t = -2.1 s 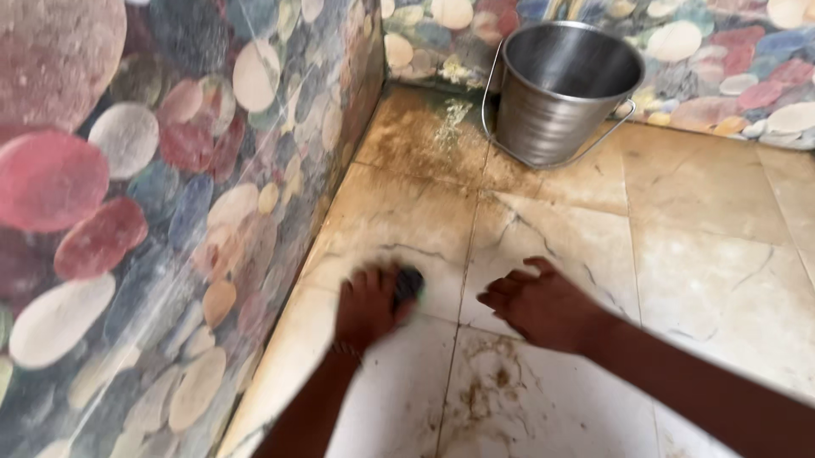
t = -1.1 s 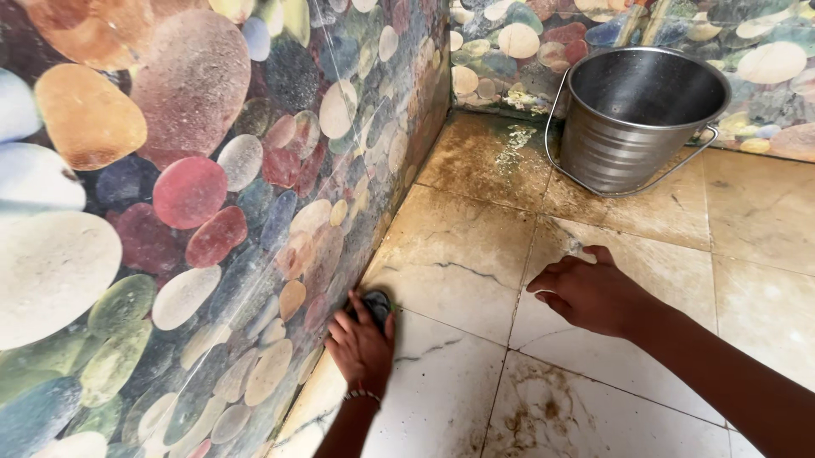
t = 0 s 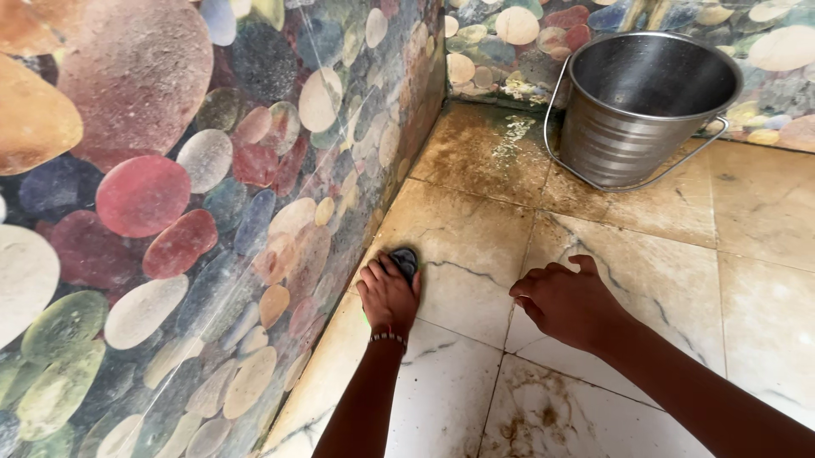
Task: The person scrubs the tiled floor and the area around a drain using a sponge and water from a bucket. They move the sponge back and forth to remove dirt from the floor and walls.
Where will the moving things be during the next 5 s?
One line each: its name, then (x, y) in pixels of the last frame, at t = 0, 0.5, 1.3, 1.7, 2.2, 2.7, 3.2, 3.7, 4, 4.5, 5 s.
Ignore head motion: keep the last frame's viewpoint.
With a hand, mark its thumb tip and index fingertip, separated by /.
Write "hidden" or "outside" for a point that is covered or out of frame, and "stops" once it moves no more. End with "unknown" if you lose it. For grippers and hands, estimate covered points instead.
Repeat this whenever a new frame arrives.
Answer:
black scrub brush with green pad: (401, 265) (386, 271) (400, 307) (445, 299) (505, 338) (378, 295) (494, 317) (477, 301) (479, 298) (483, 316) (539, 297)
left hand: (418, 272)/(378, 254) (402, 277)/(359, 265) (420, 315)/(372, 296) (458, 311)/(422, 285) (527, 359)/(479, 319) (396, 303)/(353, 285) (506, 336)/(468, 288) (496, 323)/(458, 284) (494, 323)/(453, 271) (475, 346)/(451, 288) (536, 331)/(530, 290)
right hand: (526, 304)/(520, 301) (532, 311)/(528, 309) (536, 319)/(534, 316) (526, 315)/(523, 311) (542, 320)/(539, 315) (546, 324)/(543, 320) (537, 326)/(531, 318) (537, 332)/(533, 323) (539, 338)/(530, 320) (466, 371)/(464, 314) (532, 352)/(543, 299)

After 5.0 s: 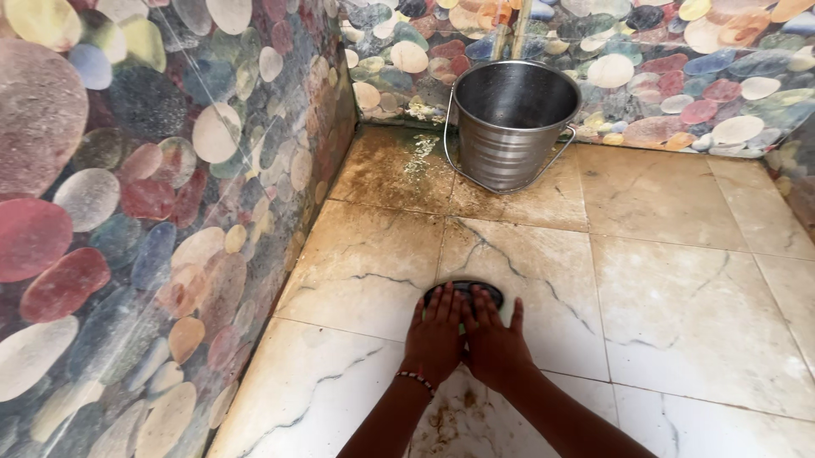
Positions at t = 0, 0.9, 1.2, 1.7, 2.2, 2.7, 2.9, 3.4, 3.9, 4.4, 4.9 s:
black scrub brush with green pad: (463, 298) (414, 295) (438, 299) (397, 297) (521, 304) (585, 300) (626, 312) (530, 304) (641, 322) (585, 332) (668, 345)
left hand: (464, 331)/(457, 293) (412, 328)/(409, 297) (434, 332)/(432, 298) (402, 336)/(391, 298) (505, 359)/(510, 304) (582, 371)/(577, 303) (624, 383)/(618, 315) (535, 362)/(528, 302) (624, 381)/(633, 321) (563, 399)/(572, 341) (636, 407)/(656, 347)
right hand: (461, 351)/(466, 300) (418, 343)/(416, 298) (439, 350)/(439, 300) (404, 349)/(401, 298) (505, 362)/(526, 300) (571, 362)/(592, 306) (607, 373)/(629, 316) (532, 366)/(536, 303) (628, 383)/(653, 322) (576, 408)/(594, 334) (637, 411)/(662, 349)

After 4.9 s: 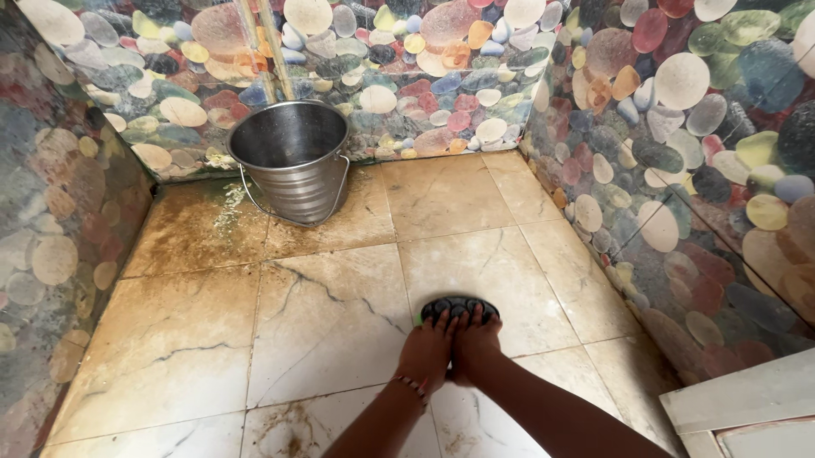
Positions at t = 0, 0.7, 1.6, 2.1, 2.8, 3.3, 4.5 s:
black scrub brush with green pad: (458, 312) (437, 302) (444, 288) (386, 299) (461, 287) (395, 306) (437, 323)
left hand: (449, 374)/(453, 316) (438, 367)/(431, 309) (422, 340)/(430, 300) (389, 345)/(384, 297) (458, 338)/(462, 284) (385, 362)/(392, 305) (435, 367)/(431, 325)
right hand: (444, 379)/(455, 316) (430, 366)/(440, 302) (429, 331)/(446, 287) (394, 339)/(389, 297) (464, 330)/(466, 285) (403, 348)/(397, 303) (449, 368)/(438, 326)

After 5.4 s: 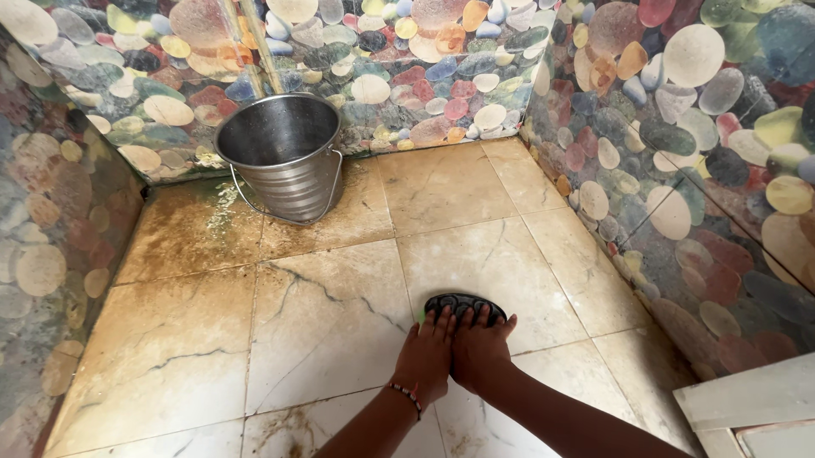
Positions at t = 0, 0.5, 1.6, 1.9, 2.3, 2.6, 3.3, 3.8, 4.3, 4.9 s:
black scrub brush with green pad: (463, 310) (460, 300) (460, 295) (458, 297) (463, 292) (454, 296) (457, 267) (450, 271) (455, 245) (457, 255)
left hand: (435, 368)/(451, 316) (440, 355)/(449, 304) (429, 347)/(440, 303) (428, 344)/(445, 301) (437, 333)/(460, 293) (433, 327)/(464, 290) (429, 295)/(438, 270) (443, 277)/(438, 265) (416, 281)/(440, 252) (427, 296)/(446, 259)
right hand: (457, 358)/(458, 312) (454, 345)/(460, 299) (446, 350)/(461, 290) (442, 363)/(461, 293) (433, 352)/(465, 289) (445, 341)/(462, 286) (431, 303)/(463, 260) (426, 284)/(451, 261) (434, 281)/(454, 242) (422, 291)/(456, 253)

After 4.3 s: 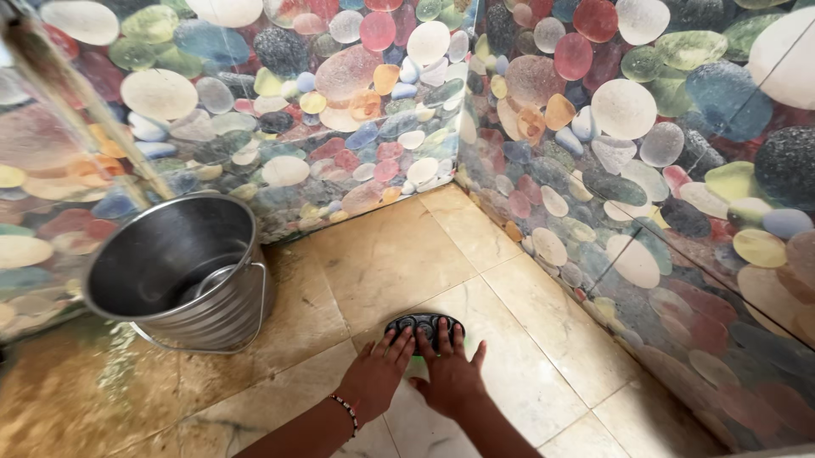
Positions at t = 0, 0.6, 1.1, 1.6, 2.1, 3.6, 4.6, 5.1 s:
black scrub brush with green pad: (424, 331) (430, 346) (458, 345) (452, 316) (441, 318) (425, 334) (442, 334) (465, 356)
left hand: (389, 380)/(409, 340) (407, 399)/(418, 350) (429, 399)/(441, 352) (422, 357)/(440, 317) (411, 364)/(428, 324) (380, 376)/(412, 339) (396, 369)/(431, 336) (415, 401)/(447, 364)
right hand: (412, 383)/(423, 329) (402, 402)/(429, 344) (438, 398)/(455, 343) (432, 360)/(449, 315) (427, 360)/(439, 314) (446, 378)/(424, 333) (464, 380)/(442, 332) (487, 414)/(463, 353)

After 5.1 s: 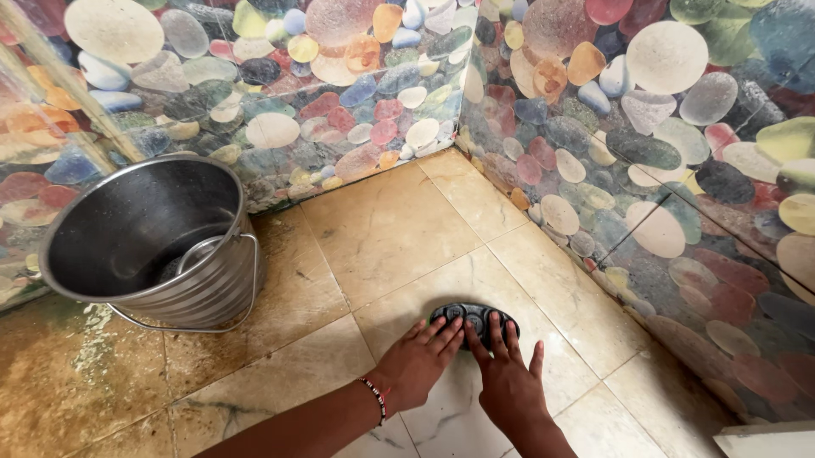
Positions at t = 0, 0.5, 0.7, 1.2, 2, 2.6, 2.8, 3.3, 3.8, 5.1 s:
black scrub brush with green pad: (474, 324) (470, 304) (473, 321) (469, 311) (448, 320) (411, 338) (408, 304) (405, 319) (414, 315) (437, 285)
left hand: (421, 372)/(454, 332) (433, 353)/(453, 308) (426, 371)/(454, 327) (427, 360)/(452, 315) (400, 366)/(431, 323) (391, 387)/(397, 344) (382, 351)/(392, 313) (364, 382)/(389, 328) (370, 370)/(402, 323) (397, 318)/(425, 290)
right hand: (498, 382)/(471, 321) (463, 346)/(467, 302) (466, 369)/(472, 320) (468, 345)/(467, 310) (453, 350)/(447, 313) (413, 379)/(409, 340) (410, 336)/(406, 302) (405, 355)/(402, 318) (430, 352)/(415, 316) (448, 311)/(438, 283)

